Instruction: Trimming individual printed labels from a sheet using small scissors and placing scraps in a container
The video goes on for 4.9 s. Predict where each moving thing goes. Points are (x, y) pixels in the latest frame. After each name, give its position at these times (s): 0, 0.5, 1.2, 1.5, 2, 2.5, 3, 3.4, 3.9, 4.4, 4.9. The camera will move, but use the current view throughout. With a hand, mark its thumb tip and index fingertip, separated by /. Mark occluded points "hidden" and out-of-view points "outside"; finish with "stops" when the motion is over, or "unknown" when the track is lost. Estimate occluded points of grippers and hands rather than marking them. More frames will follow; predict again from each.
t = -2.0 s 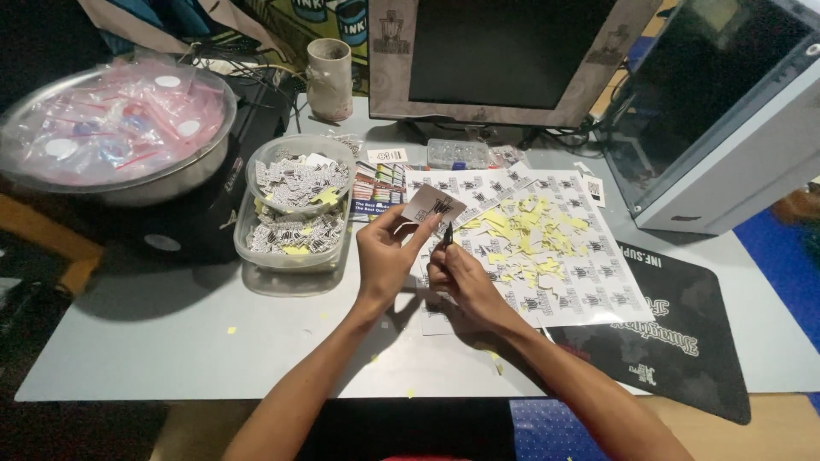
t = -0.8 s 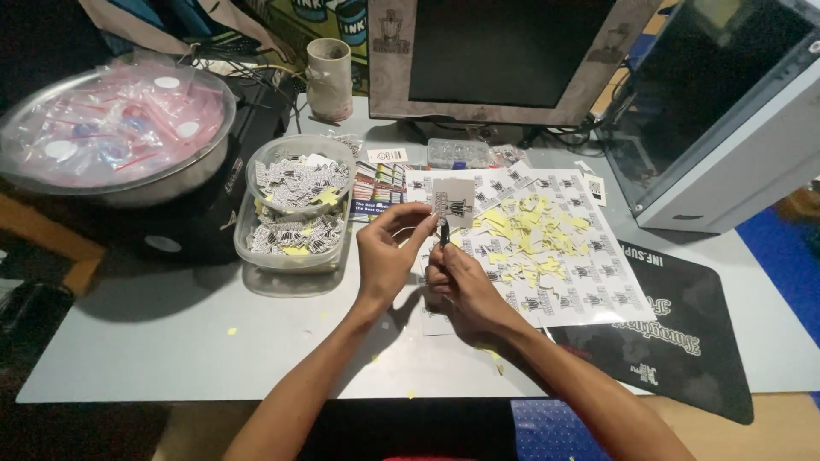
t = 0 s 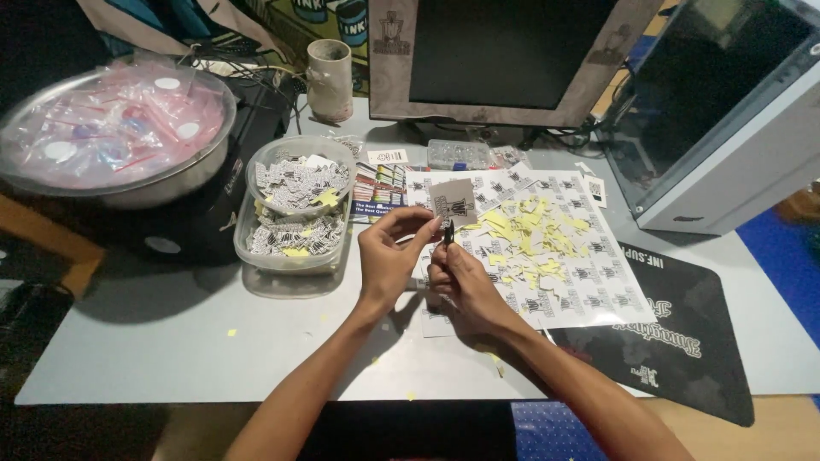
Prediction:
small printed label piece: (454, 204) (457, 206) (458, 207) (457, 205) (454, 202) (453, 203) (442, 206) (438, 211) (437, 216) stops
left hand: (437, 222)/(431, 212) (436, 223)/(432, 213) (435, 223)/(434, 212) (436, 223)/(433, 214) (440, 225)/(433, 215) (440, 224)/(433, 216) (448, 231)/(443, 224) (437, 226)/(431, 213) (444, 229)/(439, 213) stops

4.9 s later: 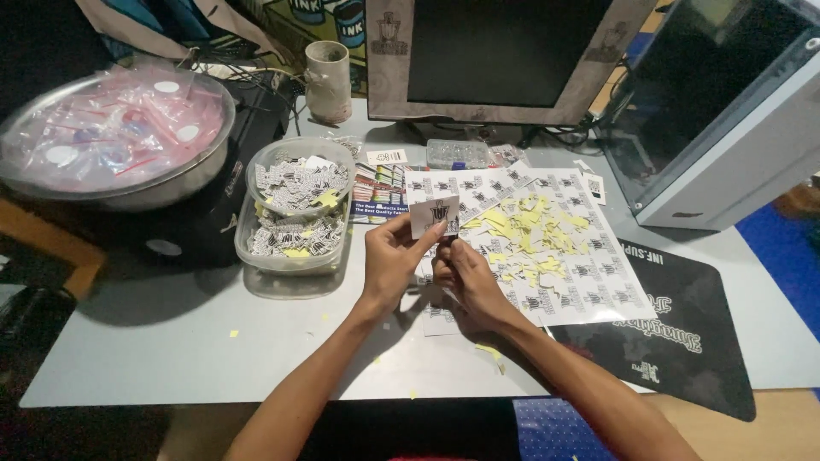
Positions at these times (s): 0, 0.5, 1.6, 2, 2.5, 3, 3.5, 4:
small printed label piece: (436, 216) (430, 219) (438, 229) (440, 231) (438, 227) (444, 226) (462, 210) (433, 197)
small red-handled snips with black blades: (451, 239) (446, 242) (460, 237) (462, 235) (483, 224) (489, 228) (497, 228) (449, 228)
left hand: (449, 228)/(441, 214) (441, 224)/(435, 209) (453, 239)/(437, 210) (453, 242)/(435, 210) (450, 239)/(426, 204) (445, 230)/(418, 196) (453, 228)/(447, 209) (421, 213)/(413, 200)
right hand: (458, 243)/(432, 253) (450, 242)/(430, 263) (458, 241)/(431, 235) (459, 235)/(439, 248) (469, 227)/(453, 232) (457, 238)/(453, 236) (471, 227)/(471, 226) (450, 235)/(426, 228)

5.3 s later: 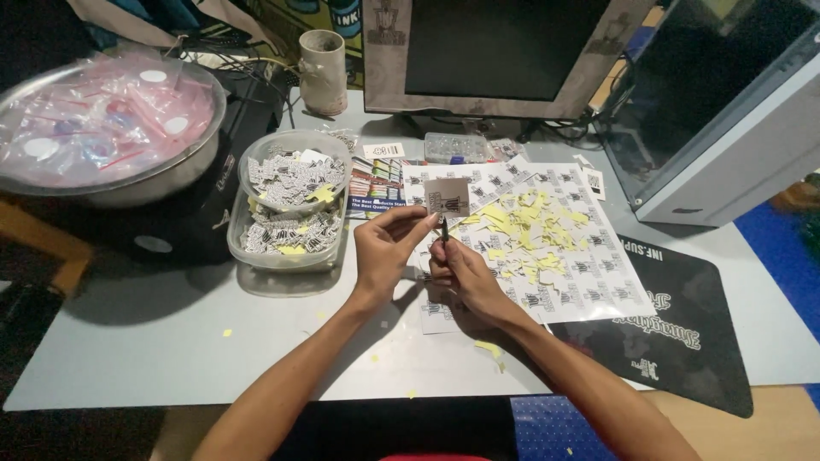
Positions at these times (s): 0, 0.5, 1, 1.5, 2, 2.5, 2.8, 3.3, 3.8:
small printed label piece: (447, 200) (448, 200) (449, 199) (449, 200) (447, 200) (451, 202) (452, 208) (443, 221) (429, 211)
small red-handled snips with black blades: (443, 233) (443, 234) (444, 233) (444, 232) (444, 231) (484, 226) (490, 224) (487, 230) (466, 220)
left hand: (439, 220)/(428, 209) (438, 221)/(428, 210) (440, 221)/(428, 210) (440, 221)/(429, 211) (440, 220)/(429, 209) (443, 224)/(430, 204) (451, 232)/(439, 209) (444, 225)/(435, 203) (434, 218)/(426, 200)
right hand: (451, 239)/(434, 262) (450, 240)/(435, 263) (451, 239)/(436, 262) (451, 238)/(438, 262) (451, 237)/(439, 261) (460, 231)/(453, 237) (463, 232)/(456, 237) (461, 233)/(453, 232) (468, 230)/(441, 226)

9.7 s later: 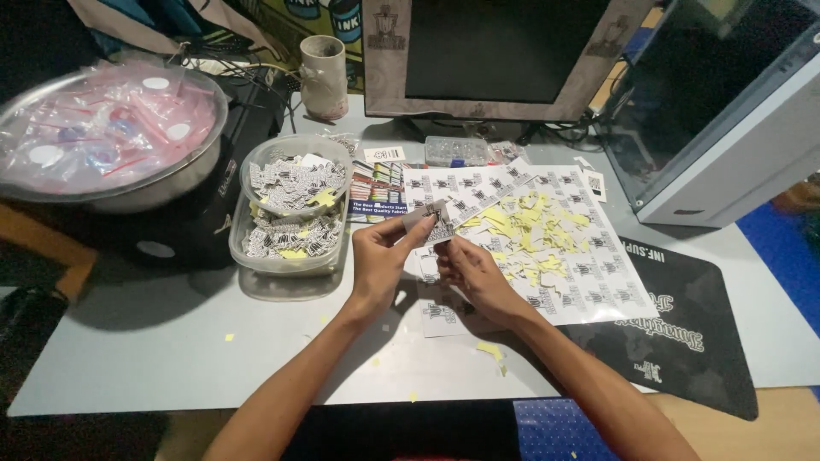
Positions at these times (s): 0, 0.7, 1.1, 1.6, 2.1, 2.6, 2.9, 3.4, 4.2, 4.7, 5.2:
small printed label piece: (428, 220) (428, 220) (427, 219) (426, 218) (438, 240) (447, 215) (429, 201) stops
small red-handled snips with black blades: (443, 245) (443, 243) (443, 244) (443, 242) (485, 228) (492, 226) (456, 230) (443, 237) stops
left hand: (435, 222)/(429, 212) (434, 220)/(429, 213) (433, 221)/(428, 214) (431, 219)/(425, 208) (449, 240)/(438, 194) (448, 241)/(431, 210) (421, 218)/(412, 206) (427, 218)/(414, 212) stops
right hand: (449, 241)/(438, 258) (449, 244)/(436, 257) (449, 243)/(436, 257) (449, 241)/(432, 255) (461, 235)/(453, 238) (458, 231)/(455, 237) (466, 227)/(427, 229) (450, 243)/(427, 261) (450, 243)/(437, 265) stops

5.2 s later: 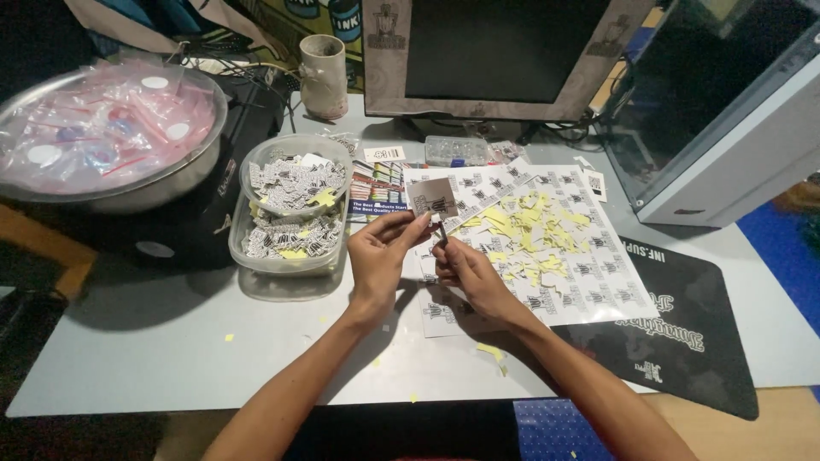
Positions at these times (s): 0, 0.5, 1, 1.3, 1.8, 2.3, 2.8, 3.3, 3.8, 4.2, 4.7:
small printed label piece: (433, 200) (457, 220) (441, 227) (442, 228) (430, 217) (438, 226) (433, 228) (429, 222) (437, 231) stops
small red-handled snips with black blades: (443, 237) (488, 227) (475, 232) (474, 231) (479, 231) (490, 227) (477, 221) (446, 245) (452, 236) stops
left hand: (428, 219)/(417, 212) (456, 238)/(447, 224) (450, 231)/(445, 219) (447, 231)/(443, 218) (436, 218)/(427, 207) (446, 233)/(437, 217) (436, 230)/(434, 213) (430, 222)/(426, 207) (441, 231)/(436, 216) (442, 232)/(438, 219) (442, 233)/(434, 211)
right hand: (448, 243)/(436, 265) (454, 237)/(450, 242) (447, 247)/(447, 254) (451, 245)/(447, 253) (447, 249)/(445, 246) (461, 237)/(456, 230) (467, 231)/(448, 224) (456, 243)/(431, 257) (456, 243)/(426, 248) (458, 248)/(428, 244) (458, 252)/(433, 243)

